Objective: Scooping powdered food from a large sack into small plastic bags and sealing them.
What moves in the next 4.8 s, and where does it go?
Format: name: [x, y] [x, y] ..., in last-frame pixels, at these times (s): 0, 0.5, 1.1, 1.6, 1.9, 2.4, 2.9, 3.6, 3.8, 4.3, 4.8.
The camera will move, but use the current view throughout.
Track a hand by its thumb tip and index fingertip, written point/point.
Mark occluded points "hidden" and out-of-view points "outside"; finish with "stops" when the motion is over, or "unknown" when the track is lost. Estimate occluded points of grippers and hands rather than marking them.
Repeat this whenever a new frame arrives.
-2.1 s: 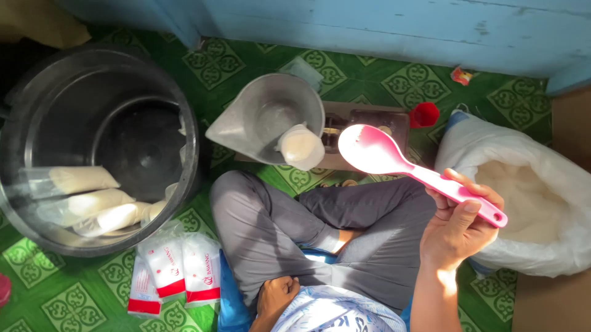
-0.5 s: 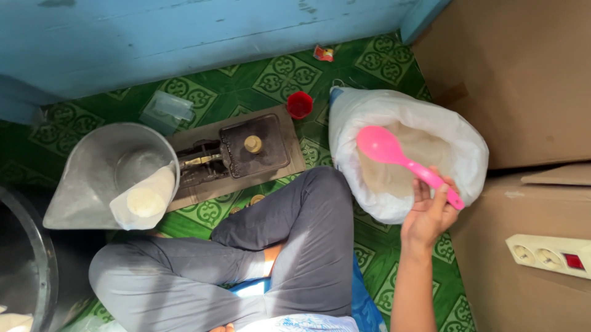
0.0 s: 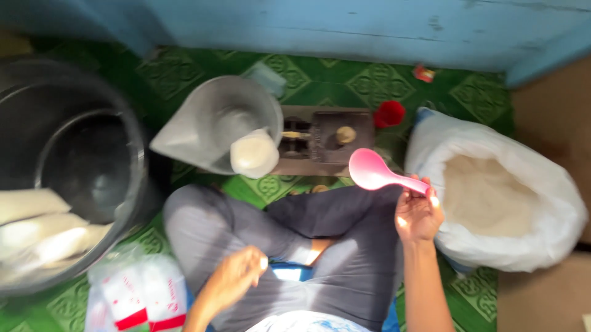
pink plastic spoon: [390, 177] [330, 182] [333, 181] [332, 181] [331, 182] [331, 182] stops
left hand: [262, 266]/[265, 269] [235, 174]/[242, 189] [221, 174]/[239, 193] [226, 174]/[241, 192] stops
right hand: [432, 192]/[427, 180] [372, 178]/[363, 169] [372, 177]/[363, 168] [370, 177]/[362, 168] [369, 177]/[361, 169] [369, 177]/[360, 168] stops

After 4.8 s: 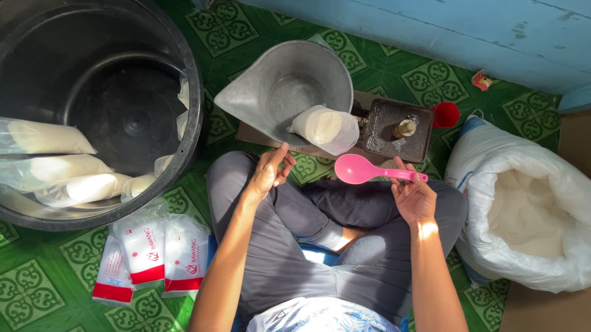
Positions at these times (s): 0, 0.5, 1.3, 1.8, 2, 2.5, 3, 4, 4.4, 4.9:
pink plastic spoon: [377, 172] [376, 171] [376, 169] [376, 169] [376, 169] [375, 169] [377, 170] [555, 240] [540, 236] [537, 241]
left hand: [285, 145]/[294, 162] [284, 144]/[294, 162] [284, 143]/[294, 161] [284, 142]/[295, 160] [284, 142]/[295, 160] [284, 143]/[294, 160] [283, 141]/[293, 159] [331, 186]/[321, 190] [351, 173]/[337, 169] [362, 182]/[334, 178]
right hand: [418, 176]/[411, 165] [418, 175]/[411, 165] [417, 173]/[411, 163] [417, 173]/[410, 163] [417, 173]/[411, 163] [417, 172]/[410, 163] [420, 174]/[413, 164] [582, 273]/[582, 264] [555, 253]/[553, 247] [565, 271]/[561, 262]

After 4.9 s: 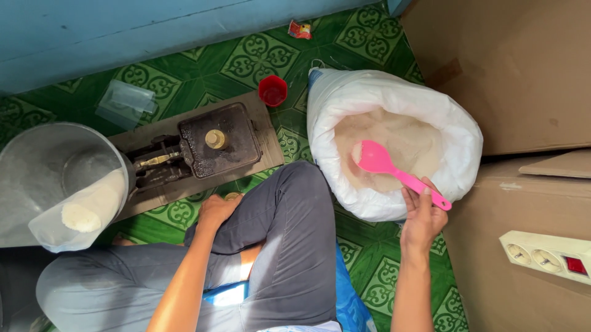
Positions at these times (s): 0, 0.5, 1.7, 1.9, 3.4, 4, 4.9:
pink plastic spoon: [397, 172] [402, 174] [200, 205] [163, 223] [88, 260] [133, 223] [213, 200]
left hand: [240, 197]/[220, 203] [238, 196]/[223, 204] [230, 233]/[220, 219] [229, 234]/[218, 220] [228, 232]/[218, 218] [227, 232]/[217, 219] [143, 254]/[121, 253]
right hand: [427, 189]/[425, 179] [445, 197]/[438, 185] [248, 224]/[252, 198] [202, 237]/[201, 214] [108, 292]/[118, 272] [151, 258]/[178, 214] [252, 237]/[268, 203]

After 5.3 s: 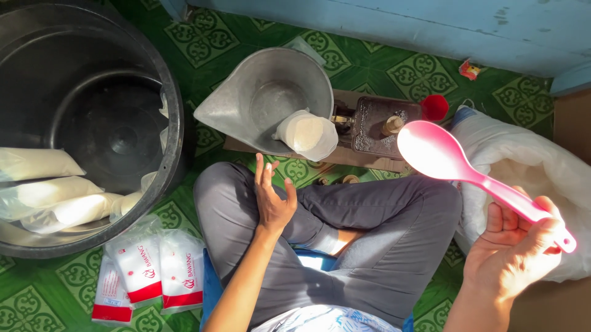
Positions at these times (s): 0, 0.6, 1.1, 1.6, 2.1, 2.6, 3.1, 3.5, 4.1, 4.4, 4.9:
pink plastic spoon: [474, 176] [468, 175] [467, 176] [465, 176] [462, 176] [461, 176] [458, 175] [458, 173] [494, 184] [554, 215] [542, 229]
left hand: [287, 179]/[268, 163] [287, 179]/[270, 160] [286, 178]/[270, 159] [287, 178]/[271, 159] [288, 178]/[271, 158] [289, 178]/[272, 157] [288, 178]/[272, 157] [287, 179]/[273, 165] [306, 190]/[311, 185] [312, 191]/[315, 185] [313, 192]/[313, 187]
right hand: [554, 223]/[543, 203] [545, 217]/[535, 199] [541, 217]/[532, 199] [539, 216]/[529, 197] [535, 217]/[525, 197] [532, 214]/[522, 196] [529, 212]/[520, 195] [528, 210]/[520, 192] [579, 230]/[567, 210] outside [564, 240]/[576, 232]

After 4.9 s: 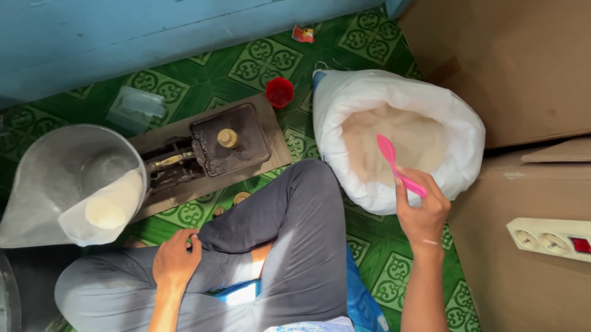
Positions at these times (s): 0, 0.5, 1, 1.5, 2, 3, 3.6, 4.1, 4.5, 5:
pink plastic spoon: [396, 170] [377, 159] [362, 166] stops
left hand: [194, 241]/[195, 235] [193, 243]/[194, 236] [191, 242]/[193, 238] [193, 242]/[190, 235] [193, 246]/[189, 239] [194, 233]/[192, 228] [222, 224]/[210, 200] [230, 200]/[212, 192] [209, 201]/[201, 204] [209, 224]/[193, 207]
right hand: [399, 181]/[400, 171] [374, 175]/[410, 153] [244, 224]/[241, 211] [236, 213]/[245, 201] [235, 212]/[246, 198] [229, 205]/[236, 187] [239, 207]/[245, 204] [222, 206]/[232, 202] [216, 204]/[224, 197] [209, 230]/[202, 219]

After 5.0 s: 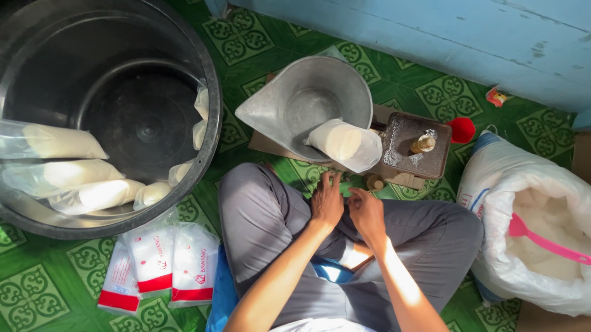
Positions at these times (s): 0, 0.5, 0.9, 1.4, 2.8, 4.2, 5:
clear plastic bag of powder: [344, 143] [344, 143] [350, 150] [345, 147] [343, 215] [104, 157] [30, 117]
left hand: [340, 196]/[340, 175] [335, 222]/[339, 209] [352, 175]/[359, 158] [347, 167]/[345, 167] [303, 269]/[308, 290] [98, 264]/[77, 282] [79, 260]/[53, 281]
right hand: [350, 203]/[349, 191] [392, 177]/[398, 161] [378, 149]/[385, 127] [380, 146]/[380, 138] [370, 306]/[370, 255] [27, 154]/[16, 166] outside

